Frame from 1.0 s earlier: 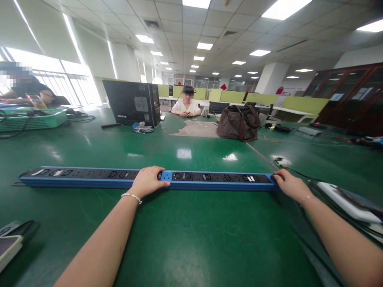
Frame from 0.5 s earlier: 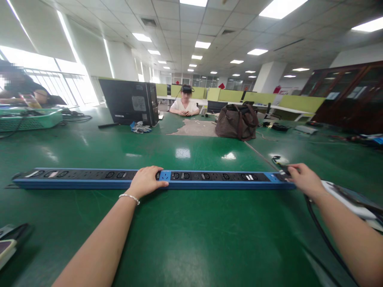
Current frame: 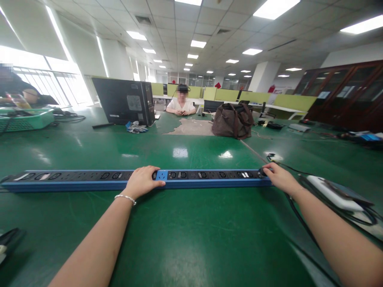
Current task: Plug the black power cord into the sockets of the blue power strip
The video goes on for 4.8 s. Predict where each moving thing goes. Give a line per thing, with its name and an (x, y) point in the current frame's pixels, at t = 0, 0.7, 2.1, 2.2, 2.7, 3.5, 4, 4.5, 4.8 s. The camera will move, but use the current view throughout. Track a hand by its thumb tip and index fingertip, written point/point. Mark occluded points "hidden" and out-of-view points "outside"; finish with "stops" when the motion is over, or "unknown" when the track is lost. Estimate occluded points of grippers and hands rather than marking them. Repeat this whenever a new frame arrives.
black power cord with plug: (264, 171) (261, 172) (260, 172) (260, 172) (261, 172) (275, 170) (269, 172) stops
right hand: (264, 169)/(262, 170) (260, 170)/(260, 170) (259, 171)/(258, 171) (259, 171)/(258, 171) (259, 172)/(257, 171) (275, 167)/(274, 169) (267, 171)/(267, 172) stops

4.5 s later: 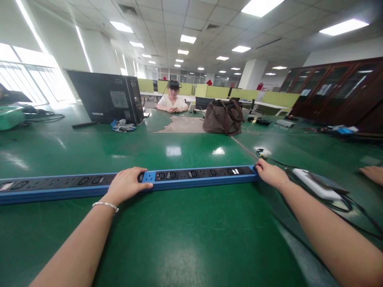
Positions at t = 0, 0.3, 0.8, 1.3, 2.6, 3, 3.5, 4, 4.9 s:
right hand: (256, 166)/(256, 168) (257, 166)/(256, 167) (257, 166)/(257, 167) (264, 163)/(263, 163) (252, 164)/(252, 166) (249, 166)/(249, 167) stops

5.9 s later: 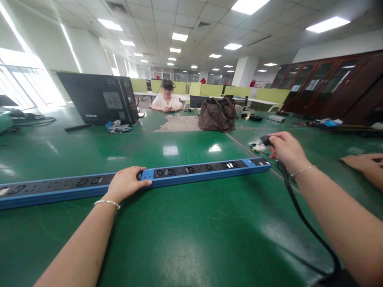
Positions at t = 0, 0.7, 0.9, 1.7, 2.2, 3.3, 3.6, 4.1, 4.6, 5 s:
black power cord with plug: (266, 140) (221, 163) (220, 163) (218, 165) (218, 165) (233, 151) (211, 162) (183, 166) (182, 168) (180, 168)
left hand: (150, 181)/(144, 169) (150, 181)/(144, 169) (150, 181)/(145, 169) (150, 181)/(144, 170) (152, 180)/(146, 169) (157, 179)/(152, 168) stops
right hand: (268, 137)/(264, 136) (222, 161)/(219, 162) (221, 162)/(219, 162) (218, 164)/(217, 163) (217, 164)/(218, 164) (236, 149)/(234, 145) (214, 160)/(212, 158) (182, 164)/(182, 163) (181, 164)/(181, 165) (179, 166)/(179, 166)

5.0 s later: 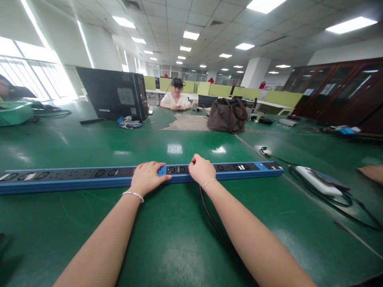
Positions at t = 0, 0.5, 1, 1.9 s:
right hand: (192, 164)/(191, 165) (195, 163)/(193, 165) (192, 166)/(191, 166) (207, 166)/(203, 164)

